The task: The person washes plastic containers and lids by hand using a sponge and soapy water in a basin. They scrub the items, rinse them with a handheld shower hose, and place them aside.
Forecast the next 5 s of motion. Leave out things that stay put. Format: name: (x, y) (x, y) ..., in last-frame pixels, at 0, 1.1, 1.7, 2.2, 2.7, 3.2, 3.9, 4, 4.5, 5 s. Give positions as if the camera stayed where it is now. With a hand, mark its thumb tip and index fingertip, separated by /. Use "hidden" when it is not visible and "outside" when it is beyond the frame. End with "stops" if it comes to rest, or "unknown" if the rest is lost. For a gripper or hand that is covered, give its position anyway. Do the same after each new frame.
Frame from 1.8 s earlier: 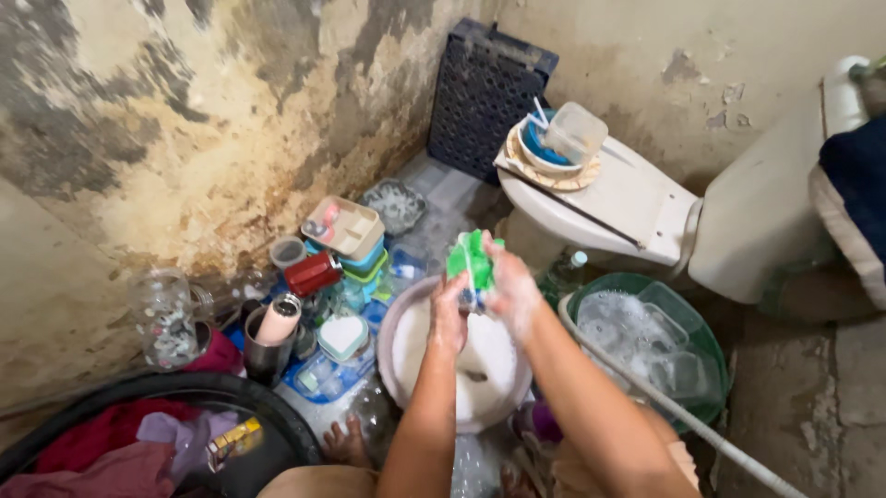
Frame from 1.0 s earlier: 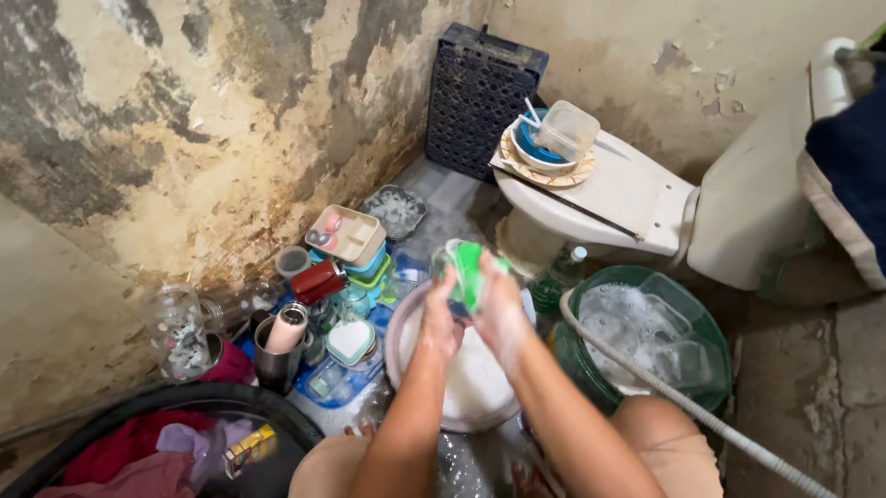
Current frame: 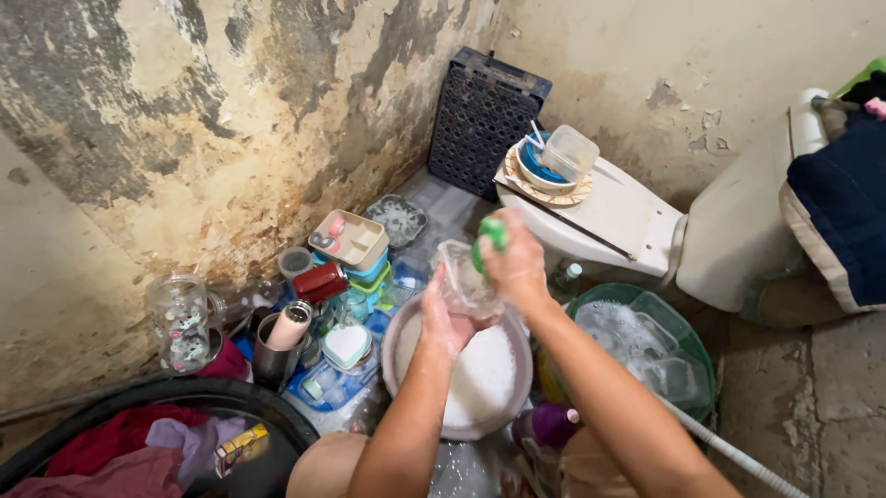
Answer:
clear rectangular plastic container: (465, 279) (465, 279) (474, 281) (476, 284) (474, 283) (483, 286) (480, 277) (481, 280) (473, 266) (466, 268)
green and blue sponge with scouring pad: (489, 245) (466, 276) (483, 286) (479, 292) (518, 265) (495, 295) (482, 286) (490, 286) (492, 273) (483, 284)
left hand: (439, 263)/(474, 262) (439, 270)/(479, 261) (451, 271)/(484, 263) (456, 271)/(488, 271) (449, 270)/(483, 265) (451, 272)/(488, 271) (454, 270)/(478, 277) (457, 270)/(480, 278) (455, 272)/(489, 275) (441, 261)/(479, 268)
right hand: (490, 231)/(503, 211) (497, 308)/(482, 280) (494, 319)/(496, 300) (488, 312)/(479, 279) (546, 235)/(540, 226) (521, 292)/(506, 284) (475, 332)/(464, 303) (468, 320)/(462, 296) (475, 298)/(463, 279) (476, 299)/(454, 283)

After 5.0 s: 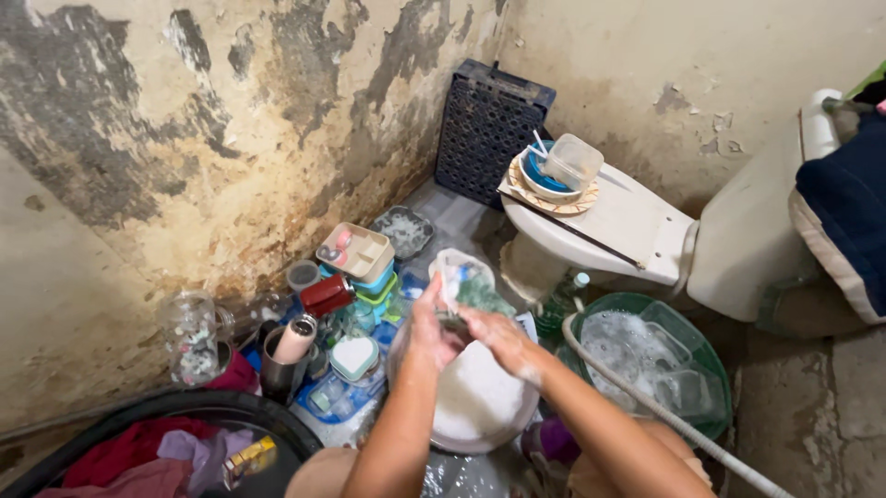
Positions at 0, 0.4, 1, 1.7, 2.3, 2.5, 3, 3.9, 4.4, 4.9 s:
clear rectangular plastic container: (461, 281) (457, 283) (466, 283) (465, 283) (468, 292) (467, 289) (469, 289) (474, 298) (473, 278) (477, 301)
green and blue sponge with scouring pad: (478, 296) (473, 308) (477, 306) (471, 303) (478, 315) (469, 320) (478, 312) (486, 275) (470, 296) (519, 280)
left hand: (436, 274)/(474, 281) (445, 276)/(469, 278) (461, 282)/(470, 274) (453, 272)/(474, 278) (468, 281)/(474, 272) (466, 284)/(462, 267) (464, 279)/(475, 275) (454, 282)/(484, 285) (449, 272)/(482, 280) (439, 271)/(466, 282)
right hand: (469, 312)/(449, 296) (470, 340)/(467, 297) (486, 316)/(478, 307) (464, 318)/(471, 310) (494, 312)/(482, 307) (483, 329)/(478, 316) (472, 326)/(477, 316) (490, 291)/(484, 292) (458, 329)/(468, 288) (526, 267)/(517, 282)

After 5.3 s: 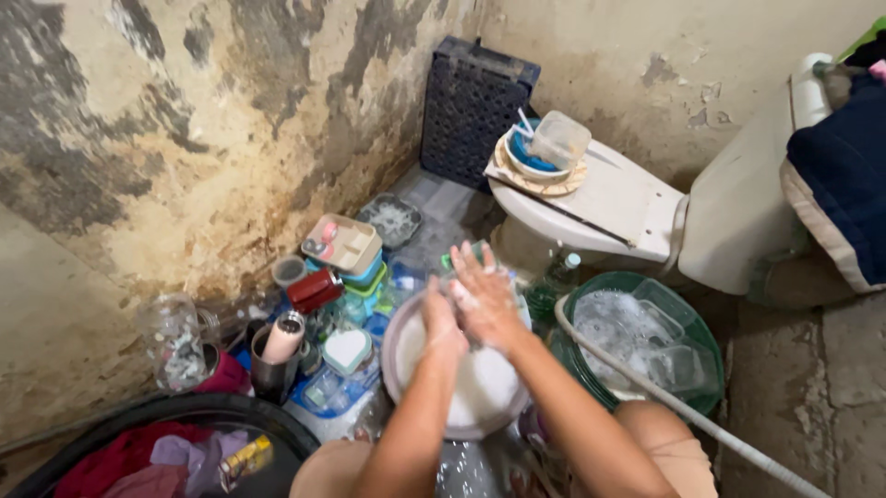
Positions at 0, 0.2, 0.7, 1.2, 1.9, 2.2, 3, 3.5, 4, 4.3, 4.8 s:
clear rectangular plastic container: (468, 293) (468, 282) (486, 301) (474, 300) (469, 307) (468, 298) (467, 294) (455, 288) (462, 274) (456, 279) (463, 302)
green and blue sponge with scouring pad: (465, 259) (431, 298) (426, 295) (488, 276) (520, 322) (482, 247) (506, 252) (461, 282) (459, 297) (470, 304) (499, 290)
left hand: (425, 275)/(459, 277) (425, 276)/(458, 270) (429, 280)/(455, 265) (443, 280)/(464, 299) (399, 270)/(429, 296) (428, 264)/(453, 286) (427, 276)/(461, 270) (435, 269)/(460, 260) (449, 269)/(473, 274) (448, 274)/(469, 281) (444, 280)/(480, 283)
right hand: (450, 303)/(445, 269) (449, 301)/(443, 269) (447, 315)/(441, 274) (488, 281)/(479, 257) (484, 272)/(489, 282) (467, 266)/(484, 259) (508, 248)/(498, 266) (475, 267)/(472, 263) (475, 300)/(475, 283) (455, 328)/(465, 302) (512, 289)/(498, 288)

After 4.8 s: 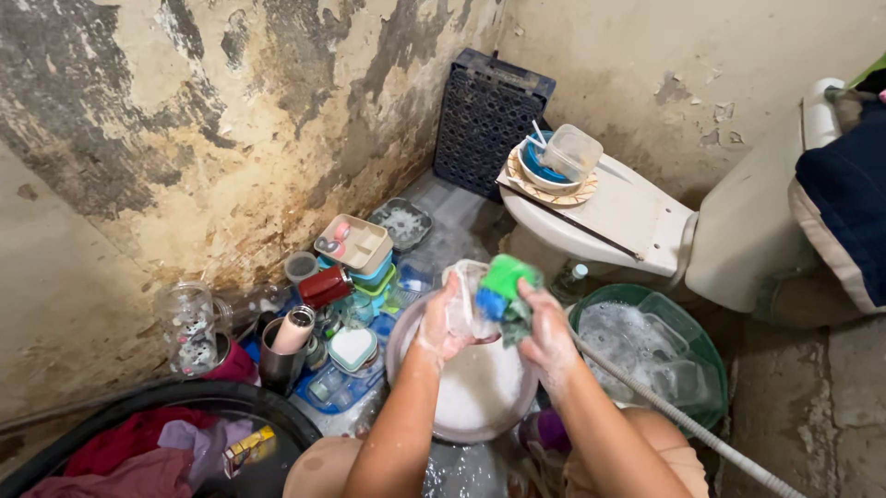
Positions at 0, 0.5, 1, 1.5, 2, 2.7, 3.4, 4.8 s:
clear rectangular plastic container: (468, 297) (466, 288) (441, 281) (449, 282) (436, 284) (428, 276) (351, 234) (351, 232)
green and blue sponge with scouring pad: (504, 288) (460, 310) (440, 304) (440, 281) (452, 307) (473, 353) hidden hidden
left hand: (451, 274)/(486, 279) (448, 270)/(480, 279) (423, 259)/(451, 263) (427, 263)/(458, 271) (440, 268)/(441, 262) (411, 258)/(437, 265) (284, 257)/(286, 257) (520, 281)/(516, 284)
right hand: (517, 287)/(503, 286) (488, 307)/(469, 300) (457, 302)/(456, 305) (452, 305)/(447, 287) (467, 295)/(451, 295) (488, 294)/(472, 304) (386, 250)/(396, 253) (678, 366)/(678, 366)

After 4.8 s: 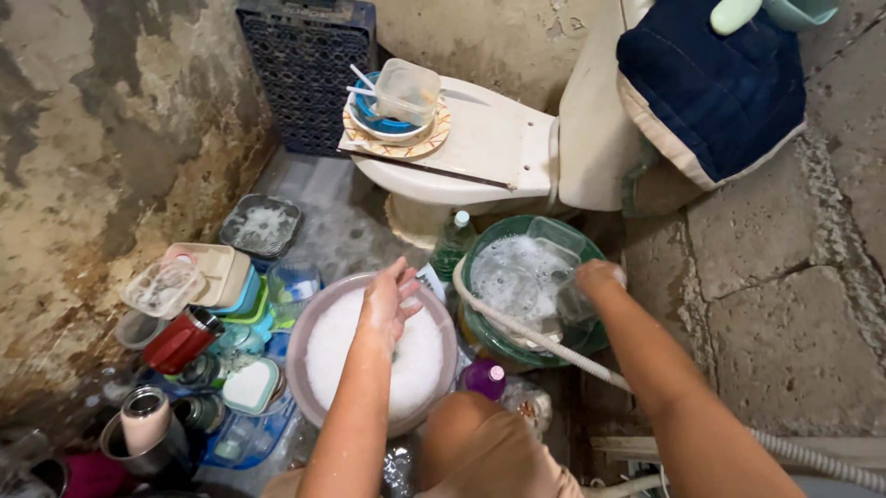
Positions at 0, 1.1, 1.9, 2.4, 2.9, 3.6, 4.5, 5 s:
clear plastic tub: (577, 297) (557, 258) (553, 264) (535, 263) (513, 257) hidden hidden hidden
right hand: (586, 280)/(587, 279) (563, 262)/(564, 248) (567, 256)/(569, 240) (540, 256)/(539, 230) (555, 275)/(569, 277) (555, 237)/(553, 239) (508, 285)/(512, 284) (514, 300)/(509, 295)

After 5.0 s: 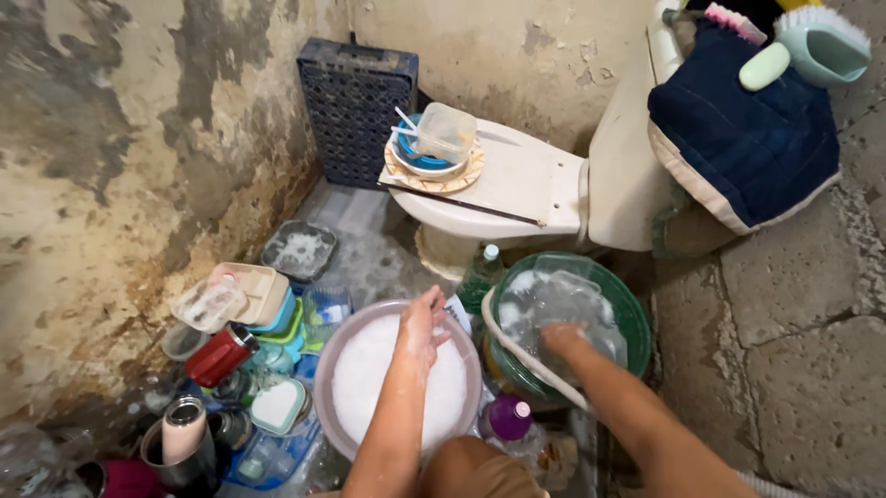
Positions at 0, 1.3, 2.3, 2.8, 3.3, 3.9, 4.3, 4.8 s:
green and blue sponge with scouring pad: hidden (393, 387) (388, 387) (387, 386) (384, 339) (361, 350) (367, 346) (384, 318)
clear square plastic container: hidden (359, 347) (386, 399) (379, 388) (373, 342) (361, 310) (360, 312) (377, 296)
left hand: (434, 284)/(439, 287) (332, 318)/(354, 317) (376, 386)/(361, 395) (370, 381)/(379, 385) (342, 342)/(364, 332) (344, 317)/(356, 315) (348, 311)/(364, 306) (352, 300)/(376, 296)
right hand: (538, 336)/(533, 332) (380, 342)/(378, 337) (392, 397)/(392, 387) (401, 383)/(397, 380) (391, 341)/(390, 329) (372, 372)/(370, 352) (389, 361)/(382, 350) (396, 343)/(389, 323)

